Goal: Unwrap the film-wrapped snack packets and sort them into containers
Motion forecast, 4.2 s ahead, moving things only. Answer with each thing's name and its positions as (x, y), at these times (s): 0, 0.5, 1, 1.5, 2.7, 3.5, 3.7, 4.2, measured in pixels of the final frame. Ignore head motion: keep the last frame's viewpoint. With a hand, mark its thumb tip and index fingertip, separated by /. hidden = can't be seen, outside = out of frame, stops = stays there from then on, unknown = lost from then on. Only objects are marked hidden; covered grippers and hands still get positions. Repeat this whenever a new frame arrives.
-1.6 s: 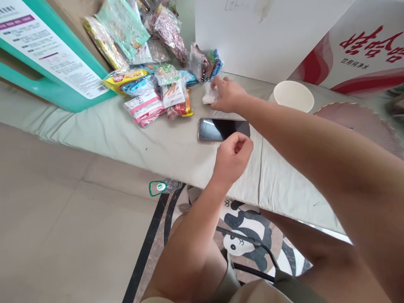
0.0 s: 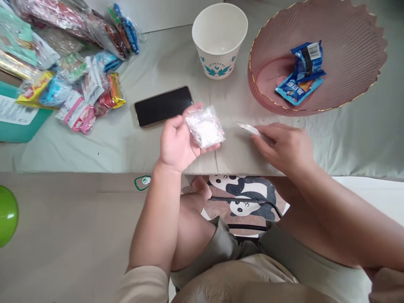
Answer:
clear plastic film: (205, 127) (245, 147) (227, 146) (247, 151) (258, 139) (253, 165) (241, 171) (233, 199)
white and blue biscuit packet: (206, 129) (240, 150) (217, 129) (230, 151) (242, 150) (251, 143) (247, 149) (228, 162)
white utility knife: (251, 130) (283, 123) stops
left hand: (187, 110)/(205, 108) (243, 142)/(244, 130) (202, 107)/(210, 108) (245, 147)/(239, 141) (247, 139)/(237, 155) (214, 127)/(200, 137) (215, 125)/(202, 142) (268, 148)/(213, 180)
right hand: (252, 136)/(252, 139) (256, 138)/(246, 135) (244, 165)/(240, 166) (280, 121)/(275, 130) (233, 160)/(249, 150) (253, 136)/(254, 125) (255, 130)/(241, 130) (218, 174)/(211, 156)

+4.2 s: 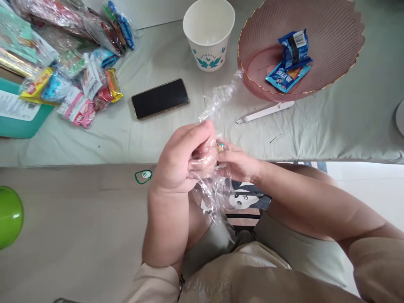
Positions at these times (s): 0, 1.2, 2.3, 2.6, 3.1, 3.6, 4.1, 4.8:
clear plastic film: (215, 164) (190, 148) (191, 170) (211, 151) (217, 122) (209, 121) (206, 122) (227, 118)
white and blue biscuit packet: (220, 147) (225, 137) (304, 62) stops
left hand: (234, 108)/(198, 152) (187, 119)/(177, 145) (158, 159)/(152, 175) (193, 138)/(185, 165) (185, 122)/(183, 122) (174, 95)/(171, 123) (165, 102)/(163, 125) (168, 97)/(165, 123)
right hand: (209, 155)/(204, 142) (214, 156)/(221, 117) (251, 123)/(251, 83) (234, 125)/(238, 146) (268, 97)/(257, 122) (242, 126)/(247, 126) (266, 108)/(268, 126) (314, 88)/(330, 88)

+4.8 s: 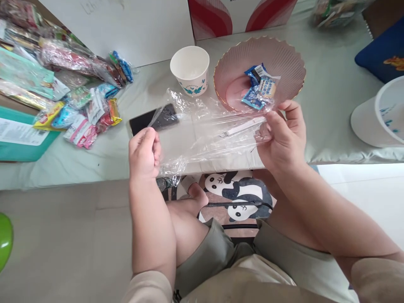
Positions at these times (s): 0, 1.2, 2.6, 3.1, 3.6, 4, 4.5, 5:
clear plastic film: (205, 136) (192, 129) (194, 146) (269, 190) (280, 187) (217, 135) (219, 158) (222, 154)
left hand: (158, 124)/(156, 143) (146, 127)/(152, 139) (126, 138)/(131, 150) (176, 132)/(181, 136) (239, 146)/(221, 163) (159, 115)/(168, 138) (109, 120)/(142, 139) (158, 142)/(168, 145)
right hand: (264, 112)/(279, 110) (219, 133)/(225, 144) (243, 139)/(247, 126) (315, 180)/(307, 166) (326, 135)/(288, 125) (292, 136)/(248, 119) (275, 136)/(291, 107) (290, 146)/(314, 115)

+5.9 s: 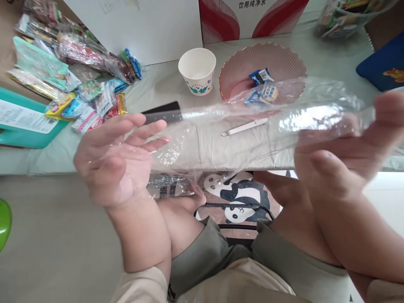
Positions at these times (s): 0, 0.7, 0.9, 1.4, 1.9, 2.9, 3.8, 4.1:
clear plastic film: (230, 130) (189, 139) (177, 141) (176, 130) (227, 149) (210, 156) (208, 162) (207, 161)
left hand: (129, 150)/(125, 125) (133, 133)/(136, 118) (127, 136)/(133, 120) (136, 129)/(138, 123) (174, 137)/(173, 136) (175, 141)/(173, 144) (170, 149)/(163, 166) (160, 148)/(165, 151)
right hand: (300, 154)/(363, 104) (237, 124)/(240, 106) (221, 153)/(222, 120) (199, 134)/(206, 122) (250, 145)/(272, 115) (249, 156)/(247, 160) (246, 154)/(242, 155) (249, 156)/(244, 155)

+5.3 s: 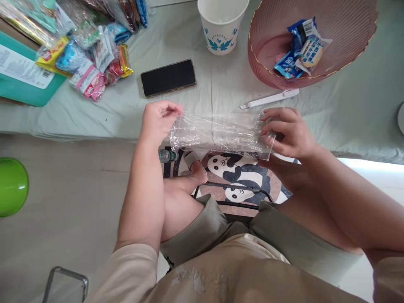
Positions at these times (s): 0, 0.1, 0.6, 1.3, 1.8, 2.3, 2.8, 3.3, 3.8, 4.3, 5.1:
clear plastic film: (220, 135) (220, 134) (217, 135) (206, 132) (230, 116) (229, 127) (231, 125) (226, 127) (230, 125) (244, 131) (230, 114)
left hand: (182, 114)/(182, 112) (183, 112)/(182, 111) (179, 114)/(174, 113) (171, 103)/(163, 102) (182, 95)/(176, 103) (201, 89)/(188, 81) (203, 97)/(201, 85) unknown
right hand: (262, 136)/(261, 135) (261, 139)/(260, 138) (249, 125)/(245, 115) (230, 121)/(231, 123) (255, 111)/(260, 115) (246, 116)/(252, 122) (244, 117)/(251, 122) (245, 116)/(253, 121) (253, 106)/(261, 114) (283, 106)/(282, 115) (276, 119)/(271, 118)

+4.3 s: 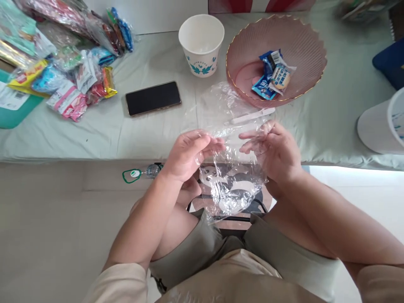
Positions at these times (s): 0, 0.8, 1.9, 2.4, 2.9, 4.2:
clear plastic film: (229, 151) (214, 137) (210, 134) (222, 132) (226, 128) (235, 129)
left hand: (219, 137)/(215, 145) (205, 149)/(201, 145) (195, 120)/(188, 115) (195, 113)/(187, 113) (208, 120)/(206, 126) (229, 140)/(226, 135)
right hand: (262, 128)/(263, 134) (255, 142)/(251, 141) (223, 134)/(227, 127) (229, 127)/(243, 137) (232, 134)/(234, 131) (233, 136)/(229, 129)

